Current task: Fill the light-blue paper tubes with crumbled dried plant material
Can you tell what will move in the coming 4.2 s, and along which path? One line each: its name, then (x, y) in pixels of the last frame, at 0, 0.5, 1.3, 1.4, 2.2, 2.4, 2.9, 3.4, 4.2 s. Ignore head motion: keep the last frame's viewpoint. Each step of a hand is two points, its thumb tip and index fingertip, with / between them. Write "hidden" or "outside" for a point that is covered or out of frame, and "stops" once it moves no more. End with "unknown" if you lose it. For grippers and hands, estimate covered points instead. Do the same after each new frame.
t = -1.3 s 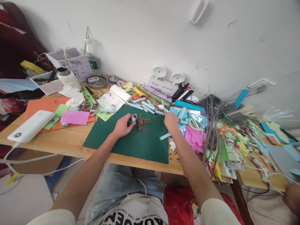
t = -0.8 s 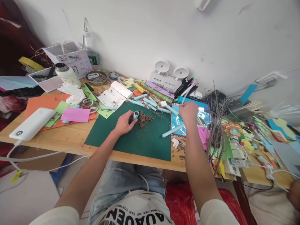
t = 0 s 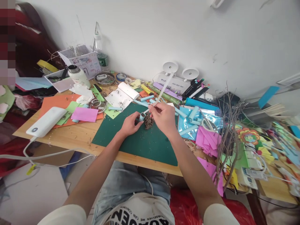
thin white stick: (163, 91) (149, 98) (149, 97) (149, 95) (156, 94) (148, 98) (145, 99) (147, 100) (144, 98)
right hand: (149, 106)/(147, 109) (145, 110)/(143, 113) (145, 109)/(145, 114) (146, 107)/(146, 113) (147, 108)/(146, 113) (144, 110)/(143, 114) (142, 110)/(141, 114) (144, 109)/(143, 113) (145, 110)/(145, 115)

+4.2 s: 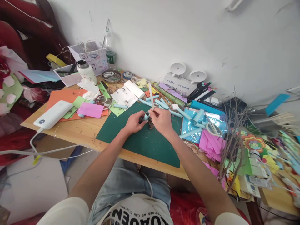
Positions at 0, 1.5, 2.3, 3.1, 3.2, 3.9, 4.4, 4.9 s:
thin white stick: (151, 97) (155, 102) (148, 98) (153, 102) (164, 95) (161, 95) (151, 100) (149, 101)

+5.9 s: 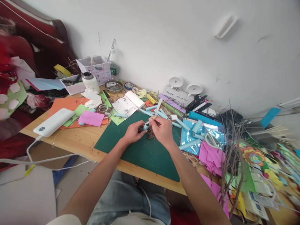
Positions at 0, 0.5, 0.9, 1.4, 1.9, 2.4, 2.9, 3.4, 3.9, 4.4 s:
thin white stick: (157, 109) (152, 106) (147, 107) (156, 106) (153, 108) (149, 109) (148, 110) (153, 106) stops

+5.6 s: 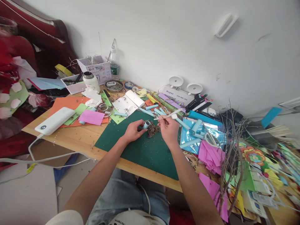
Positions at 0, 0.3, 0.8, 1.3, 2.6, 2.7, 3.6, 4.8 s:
thin white stick: (171, 114) (156, 118) (156, 107) (148, 114) (151, 107) (160, 105) (152, 110) (149, 115)
right hand: (159, 117)/(157, 119) (152, 120)/(149, 122) (149, 119)/(148, 124) (149, 118)/(147, 122) (151, 118)/(150, 123) (151, 118)/(150, 122) (150, 119)/(149, 124) (149, 120)/(149, 125)

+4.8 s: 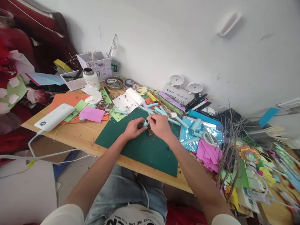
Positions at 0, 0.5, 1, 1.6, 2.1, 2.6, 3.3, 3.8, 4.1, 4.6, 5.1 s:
thin white stick: (150, 113) (158, 105) (151, 105) (149, 116) (154, 107) (152, 112) (151, 108) (149, 114) (150, 113) (151, 111) (153, 107)

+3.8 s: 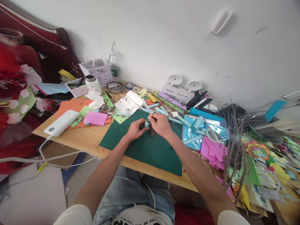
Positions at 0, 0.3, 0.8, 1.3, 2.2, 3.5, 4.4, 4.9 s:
thin white stick: (150, 114) (151, 114) (151, 112) (153, 108) (169, 107) (162, 141) (181, 125) (160, 117)
left hand: (148, 129)/(146, 127) (148, 129)/(146, 127) (148, 128)/(146, 127) (148, 129)/(146, 127) (149, 129)/(147, 127) (150, 117)/(150, 121) (149, 128)/(149, 125) (148, 129)/(149, 125)
right hand: (150, 117)/(150, 122) (150, 117)/(150, 123) (152, 116)/(153, 123) (150, 117)/(150, 122) (158, 113)/(157, 117) (152, 129)/(154, 124) (168, 123)/(166, 122) (153, 116)/(151, 119)

